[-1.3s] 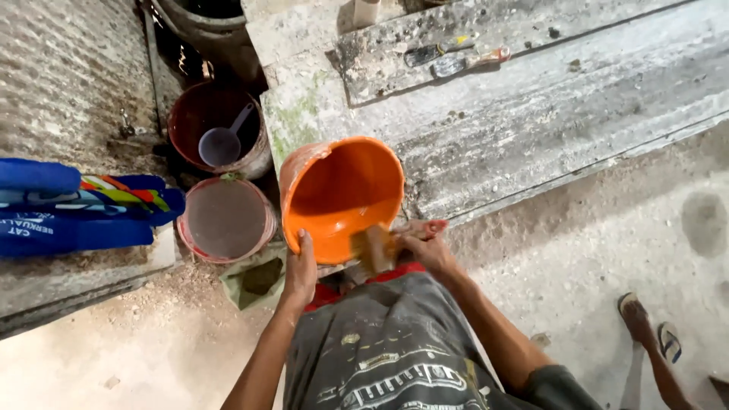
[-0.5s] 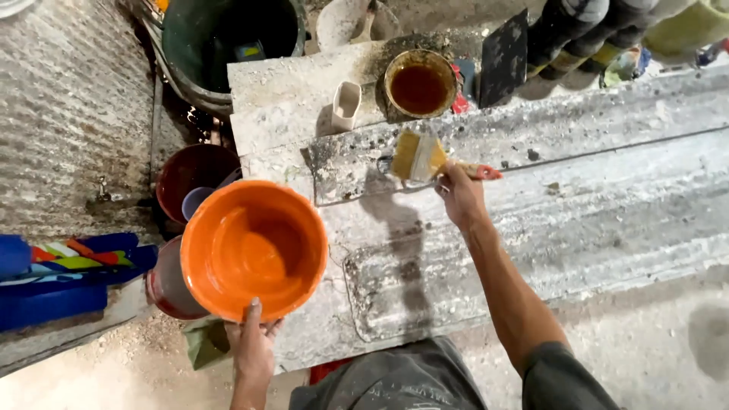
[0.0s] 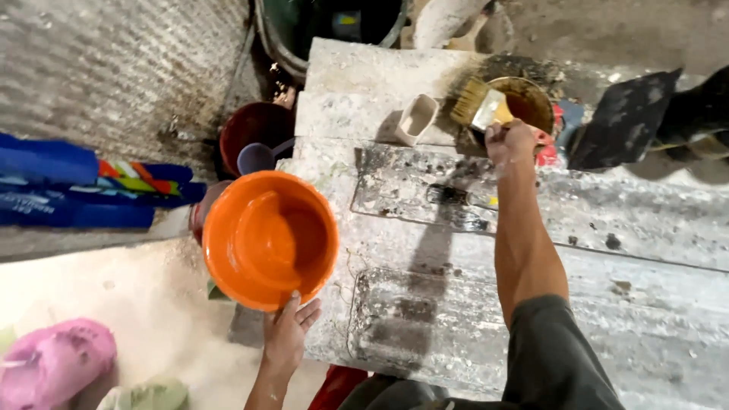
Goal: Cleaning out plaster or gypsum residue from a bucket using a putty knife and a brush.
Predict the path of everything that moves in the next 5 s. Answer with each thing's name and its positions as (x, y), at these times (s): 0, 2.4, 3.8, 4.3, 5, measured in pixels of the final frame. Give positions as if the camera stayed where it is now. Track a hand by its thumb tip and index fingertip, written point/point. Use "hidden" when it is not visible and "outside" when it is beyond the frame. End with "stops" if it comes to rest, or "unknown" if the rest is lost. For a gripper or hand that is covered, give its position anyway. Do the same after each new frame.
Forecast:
orange plastic bucket: (270, 240) (156, 346) hidden hidden hidden
small open green sack of powder: (148, 396) (148, 396) (148, 396) outside outside
left hand: (294, 300)/(291, 287) outside outside outside outside
right hand: (506, 125)/(512, 119) outside/(189, 385) outside outside outside

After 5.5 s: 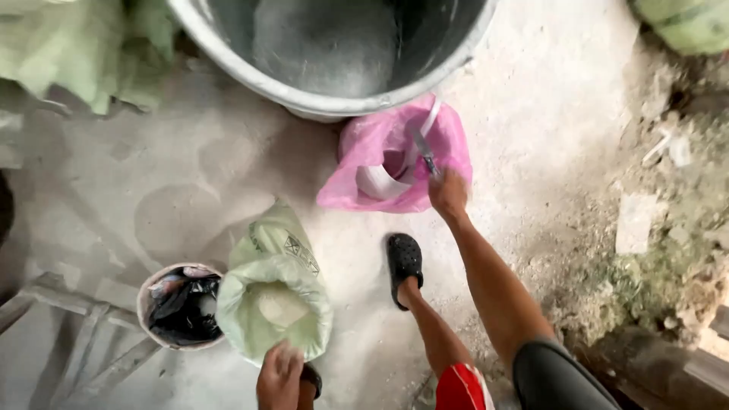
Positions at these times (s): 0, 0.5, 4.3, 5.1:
black-handled knife: (425, 153) (416, 222) hidden hidden
white fiberglass strand bundle: (429, 120) (386, 76) hidden hidden
left hand: (300, 358)/(287, 346) (374, 116)/(353, 104) unknown
right hand: (430, 164)/(434, 175) (415, 248)/(418, 243) outside unknown

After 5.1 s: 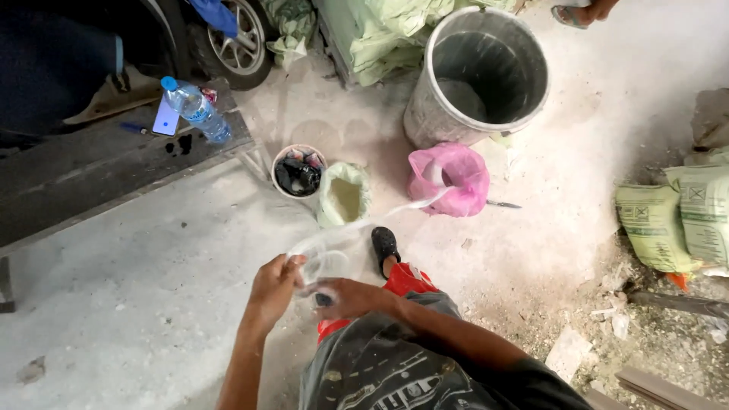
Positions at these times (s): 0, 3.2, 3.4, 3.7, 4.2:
black-handled knife: (502, 205) (497, 261) (487, 257) (463, 249) (342, 209)
white fiberglass strand bundle: (325, 243) hidden (383, 277) (380, 267) (354, 219)
right hand: (317, 309)/(316, 296) (481, 284)/(477, 282) (450, 325)/(451, 325) (407, 287)/(414, 266) (387, 227)/(368, 199)

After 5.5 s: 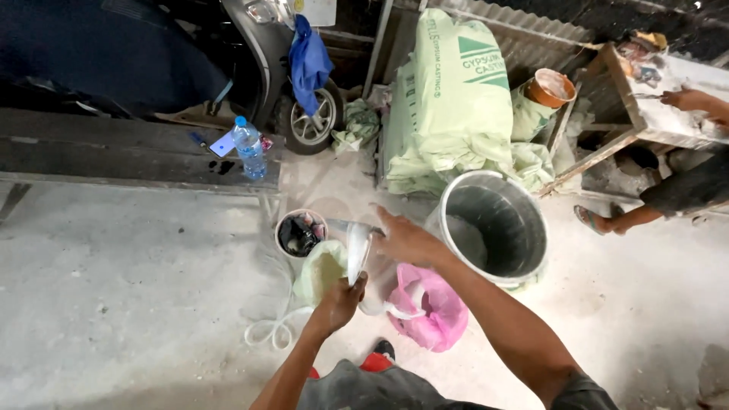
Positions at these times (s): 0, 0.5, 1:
white fiberglass strand bundle: (358, 253) (359, 272) (299, 329)
left hand: (362, 275)/(360, 302) (366, 300)/(370, 331) (312, 361)/(313, 359)
right hand: (371, 254)/(376, 212) (362, 334)/(394, 291) (547, 287)/(558, 295)

